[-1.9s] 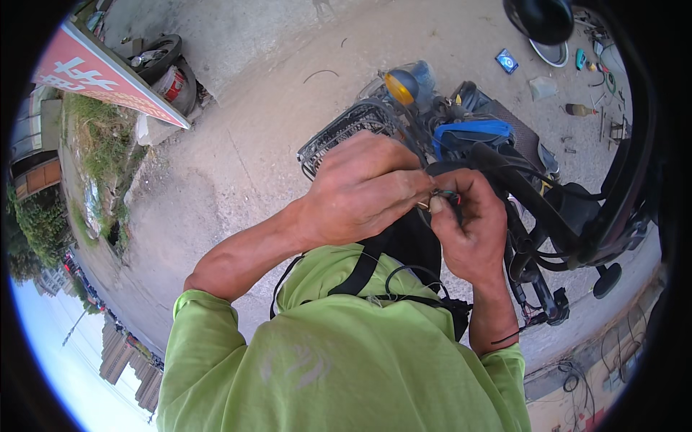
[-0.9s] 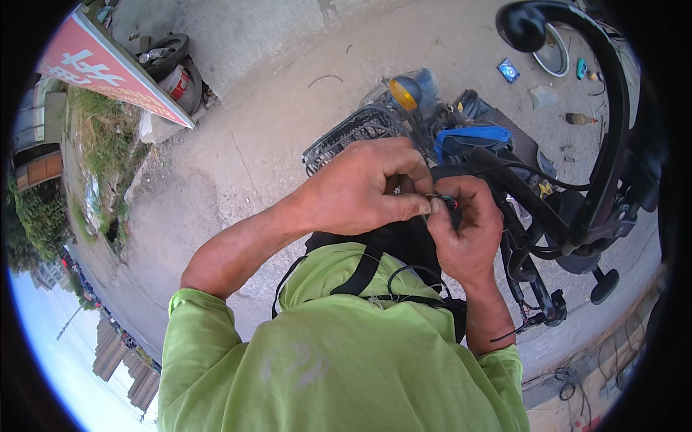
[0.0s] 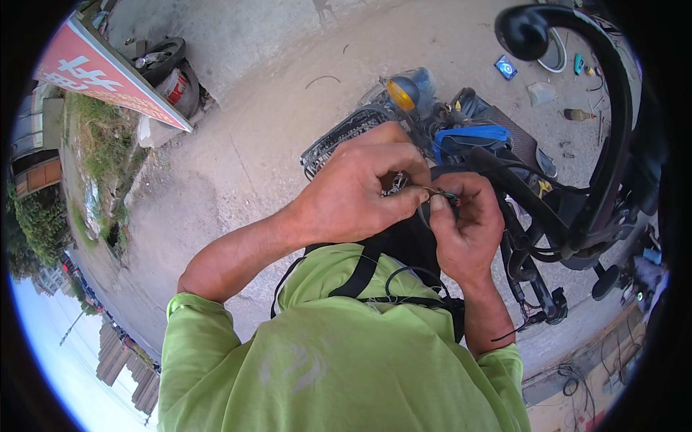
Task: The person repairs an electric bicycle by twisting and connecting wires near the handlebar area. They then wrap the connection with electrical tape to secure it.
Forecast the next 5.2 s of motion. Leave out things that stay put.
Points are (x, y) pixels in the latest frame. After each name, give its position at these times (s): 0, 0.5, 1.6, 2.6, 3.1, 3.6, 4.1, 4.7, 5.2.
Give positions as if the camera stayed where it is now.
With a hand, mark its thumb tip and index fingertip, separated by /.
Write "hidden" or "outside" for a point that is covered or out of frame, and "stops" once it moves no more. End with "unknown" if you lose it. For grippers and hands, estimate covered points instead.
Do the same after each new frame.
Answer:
bundle of thin colored wires: (444, 195) (444, 200) (448, 200) (450, 202) (449, 204) (447, 206) stops
left hand: (416, 198)/(418, 184) (419, 202)/(419, 190) (422, 209)/(433, 187) (432, 205)/(432, 198) (433, 212)/(436, 200) (424, 207)/(423, 196) (422, 201)/(431, 193) (424, 204)/(426, 192) (426, 197)/(426, 180)
right hand: (432, 201)/(445, 188) (434, 205)/(443, 197) (442, 209)/(446, 199) (446, 207)/(455, 190) (444, 210)/(460, 188) (442, 214)/(452, 193) (436, 220)/(444, 207) (438, 215)/(444, 205) (440, 213)/(445, 202)

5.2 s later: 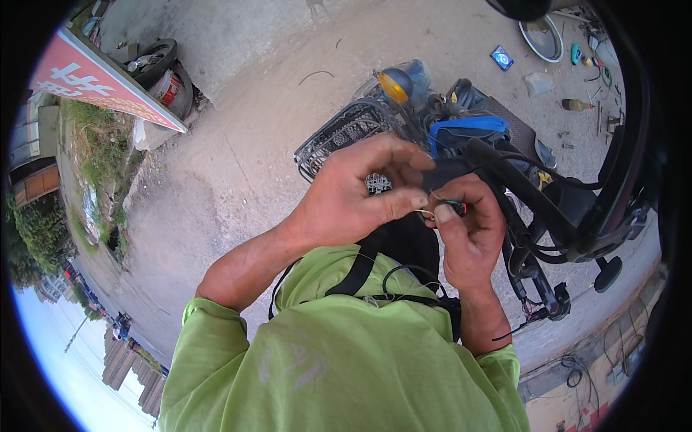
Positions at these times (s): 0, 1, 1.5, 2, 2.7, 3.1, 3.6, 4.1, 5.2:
bundle of thin colored wires: (449, 205) (451, 199) (450, 197) (448, 199) (446, 200) (452, 197) (441, 191) stops
left hand: (421, 194)/(421, 175) (426, 190)/(423, 186) (428, 191)/(423, 179) (429, 192)/(430, 182) (427, 190)/(421, 184) (424, 200)/(429, 186) (419, 199)/(424, 186) (423, 203)/(424, 193) (420, 205)/(419, 189)
right hand: (436, 210)/(442, 198) (438, 205)/(444, 194) (440, 204)/(444, 193) (442, 206)/(446, 194) (439, 202)/(451, 189) (439, 197)/(450, 185) (439, 196)/(437, 190) stops

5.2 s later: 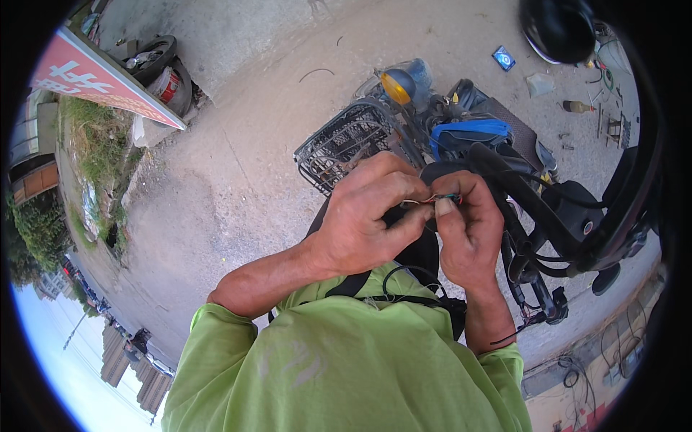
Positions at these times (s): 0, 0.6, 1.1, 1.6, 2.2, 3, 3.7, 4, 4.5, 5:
bundle of thin colored wires: (441, 198) (434, 193) (425, 193) (437, 194) (440, 188) (427, 186) (432, 192) (437, 198) (441, 195) (441, 183)
left hand: (422, 211)/(421, 195) (408, 200)/(409, 189) (407, 201)/(411, 192) (423, 202)/(425, 188) (421, 206)/(430, 185) (411, 182)/(419, 175) (415, 192)/(425, 175) (422, 203)/(428, 177) (421, 196)/(423, 186) (422, 178)/(422, 174)
right hand: (441, 202)/(440, 192) (435, 200)/(444, 182) (436, 204)/(439, 197) (445, 192)/(439, 194) (449, 179)/(438, 184) (428, 196)/(436, 187) (434, 202)/(436, 188) (440, 207)/(439, 187) (437, 210)/(443, 192) (432, 198)/(446, 180)

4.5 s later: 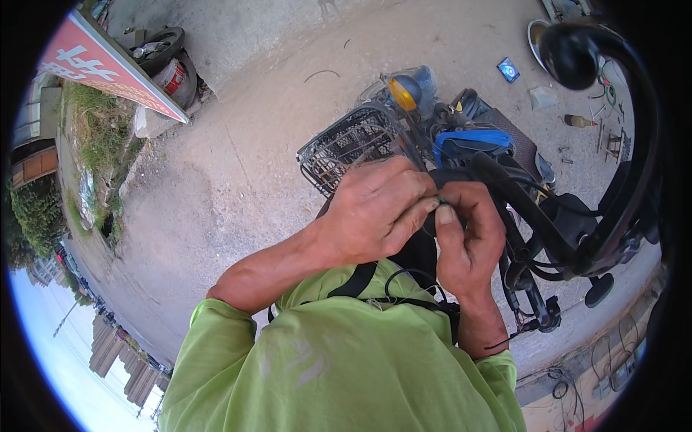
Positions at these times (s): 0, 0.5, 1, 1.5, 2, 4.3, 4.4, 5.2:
bundle of thin colored wires: (442, 200) (443, 189) (443, 186) (440, 188) (442, 168) (449, 220) (449, 220) hidden
roll of black electrical tape: (583, 240) (583, 240) (583, 240) (583, 240) (583, 240) (590, 237) (595, 242) (515, 378)
left hand: (424, 199)/(427, 190) (426, 183)/(426, 178) (426, 189)/(427, 173) (422, 187)/(429, 180) (423, 171)/(418, 158) (370, 266)/(371, 261) (371, 269)/(372, 263) (507, 419)/(537, 397)
right hand: (438, 214)/(446, 197) (434, 203)/(449, 186) (434, 201)/(452, 180) (430, 201)/(448, 183) (435, 188)/(454, 169) (584, 244)/(584, 239) (589, 251)/(590, 245) (499, 406)/(519, 393)

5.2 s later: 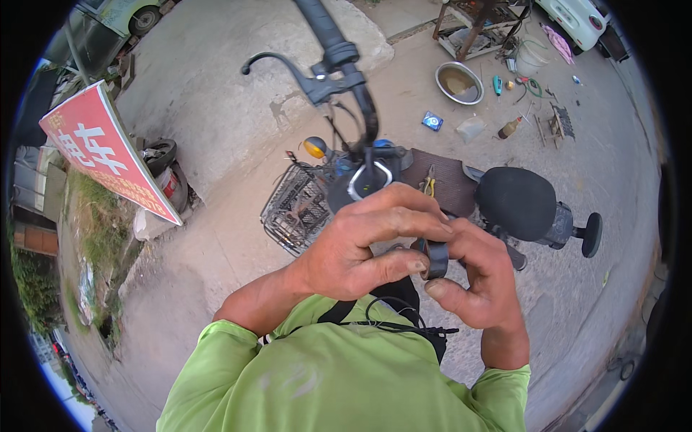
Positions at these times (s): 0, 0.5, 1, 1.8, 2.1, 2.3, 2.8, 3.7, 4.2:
roll of black electrical tape: (431, 259) (242, 203) (244, 181) (255, 165) (267, 167) (271, 165) stops
left hand: (420, 272)/(436, 228) (219, 216)/(228, 185) (220, 194)/(225, 168) (238, 186)/(230, 157) (253, 189)/(241, 166) (257, 187)/(246, 169) (254, 177)/(264, 156) (248, 173)/(267, 171) (250, 172)/(262, 173)
right hand: (425, 288)/(433, 257) (237, 216)/(241, 201) (238, 170)/(239, 159) (241, 184)/(266, 139) (255, 189)/(279, 144) (260, 188)/(285, 144) (272, 185)/(272, 134) (262, 186)/(284, 142) (261, 172)/(282, 144)

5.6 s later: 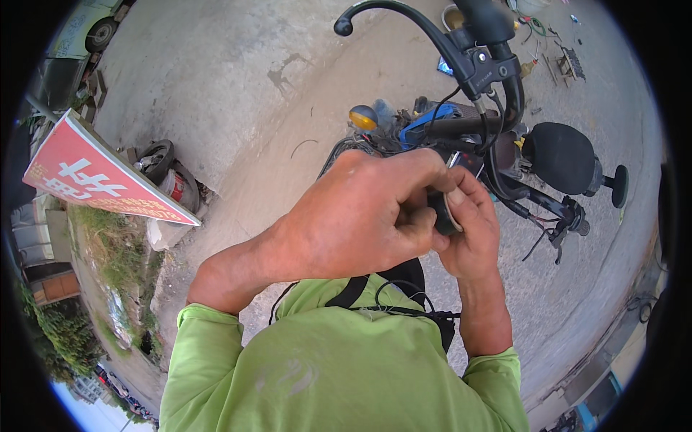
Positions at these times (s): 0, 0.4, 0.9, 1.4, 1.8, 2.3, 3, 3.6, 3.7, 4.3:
roll of black electrical tape: (444, 213) (443, 215) (438, 219) (438, 232) (441, 230) (442, 230) (449, 221) (434, 236) (431, 236) (411, 210)
left hand: (412, 213)/(437, 188) (414, 207)/(433, 188) (409, 221)/(424, 195) (409, 224)/(424, 205) (414, 231)/(426, 206) (417, 227)/(425, 208) (420, 223)/(428, 212) (406, 213)/(405, 206) (405, 212)/(403, 202) (406, 226)/(398, 212)
right hand: (451, 185)/(431, 188) (443, 184)/(427, 189) (438, 189)/(425, 195) (437, 205)/(426, 209) (438, 205)/(429, 206) (438, 207)/(430, 209) (450, 197)/(436, 202) (433, 215)/(420, 218) (432, 218)/(419, 219) (423, 208)/(412, 196)

